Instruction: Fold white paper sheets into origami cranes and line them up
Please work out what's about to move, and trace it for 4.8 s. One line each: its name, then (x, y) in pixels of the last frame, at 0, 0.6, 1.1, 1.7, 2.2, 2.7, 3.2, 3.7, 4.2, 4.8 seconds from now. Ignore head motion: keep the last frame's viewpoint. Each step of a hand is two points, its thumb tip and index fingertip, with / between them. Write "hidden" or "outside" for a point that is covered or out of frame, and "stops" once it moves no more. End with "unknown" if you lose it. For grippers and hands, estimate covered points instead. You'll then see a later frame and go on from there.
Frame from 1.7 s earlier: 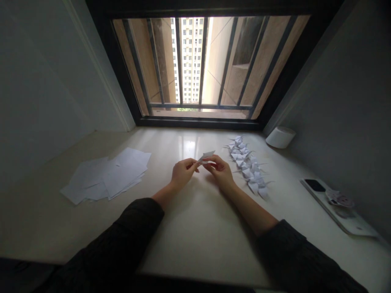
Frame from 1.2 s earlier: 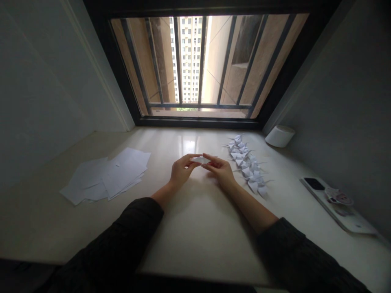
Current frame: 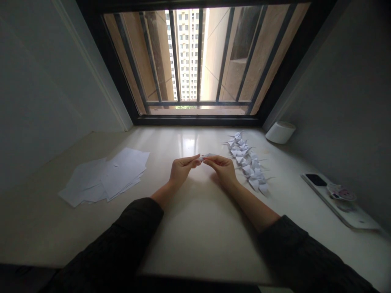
left hand: (200, 161)/(199, 154) (199, 159)/(198, 153) (200, 160)/(199, 154) (200, 159)/(199, 154) (198, 158)/(199, 153) (200, 160)/(199, 154) (202, 160)/(198, 150) (201, 160)/(198, 151) (201, 161)/(200, 152) (203, 162)/(202, 163)
right hand: (205, 161)/(204, 159) (206, 161)/(206, 158) (206, 160)/(206, 158) (206, 160)/(207, 158) (205, 160)/(206, 158) (207, 160)/(209, 157) (207, 159)/(210, 156) (209, 158)/(211, 155) (211, 158)/(215, 158) (206, 161)/(214, 162)

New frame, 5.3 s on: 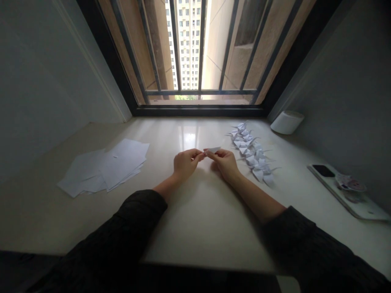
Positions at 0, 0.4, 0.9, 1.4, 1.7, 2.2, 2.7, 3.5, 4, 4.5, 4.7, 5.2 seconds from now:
white origami crane in progress: (210, 151) (212, 151) (214, 151) (211, 147) (215, 147) (203, 151) (203, 148) (200, 150) (200, 149) (201, 148) (202, 148) (205, 146)
left hand: (206, 154)/(204, 156) (208, 157)/(207, 158) (207, 156)/(207, 158) (207, 155)/(205, 159) (207, 155)/(206, 155) (201, 149)/(202, 151) (204, 153)/(203, 149) (204, 155)/(205, 153) (203, 153)/(204, 152) (204, 152)/(204, 151) (205, 152)/(203, 148) (204, 152)/(203, 152)
right hand: (206, 153)/(205, 150) (209, 152)/(209, 151) (212, 151)/(211, 150) (208, 152)/(207, 152) (209, 151)/(207, 153) (203, 154)/(205, 159) (207, 151)/(206, 148) stops

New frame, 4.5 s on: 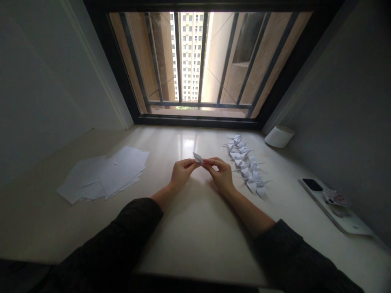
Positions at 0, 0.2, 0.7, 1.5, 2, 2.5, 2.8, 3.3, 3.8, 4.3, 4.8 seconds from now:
left hand: (201, 163)/(202, 162) (203, 164)/(201, 159) (201, 163)/(201, 163) (200, 160)/(201, 162) (199, 155)/(198, 158) (197, 156)/(194, 164) (197, 156)/(194, 164) (193, 153)/(192, 160) (194, 153)/(193, 160) (199, 156)/(198, 164) (199, 158)/(199, 165)
right hand: (203, 164)/(203, 161) (203, 164)/(203, 161) (203, 164)/(203, 160) (202, 164)/(201, 160) (200, 157)/(199, 155) (197, 163)/(197, 164) (196, 163)/(197, 167) (198, 165)/(195, 163) (196, 170)/(196, 164) (200, 166)/(200, 162) (201, 166)/(198, 164)

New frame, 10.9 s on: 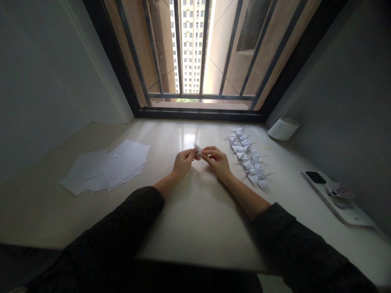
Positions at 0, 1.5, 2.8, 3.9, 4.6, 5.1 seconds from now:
left hand: (197, 149)/(201, 155) (197, 148)/(201, 149) (198, 149)/(203, 152) (201, 154)/(202, 151) (202, 156)/(203, 153) (202, 153)/(198, 145)

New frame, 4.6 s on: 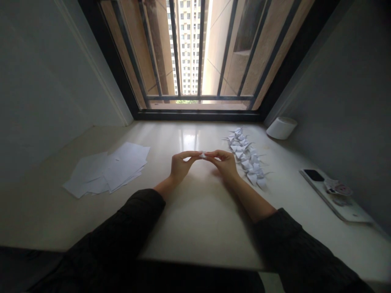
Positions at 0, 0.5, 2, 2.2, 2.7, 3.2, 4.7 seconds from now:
left hand: (202, 156)/(202, 153) (201, 154)/(197, 146) (200, 154)/(199, 153) (200, 155)/(199, 154) (201, 154)/(201, 154) (200, 154)/(199, 154) (204, 159)/(204, 160)

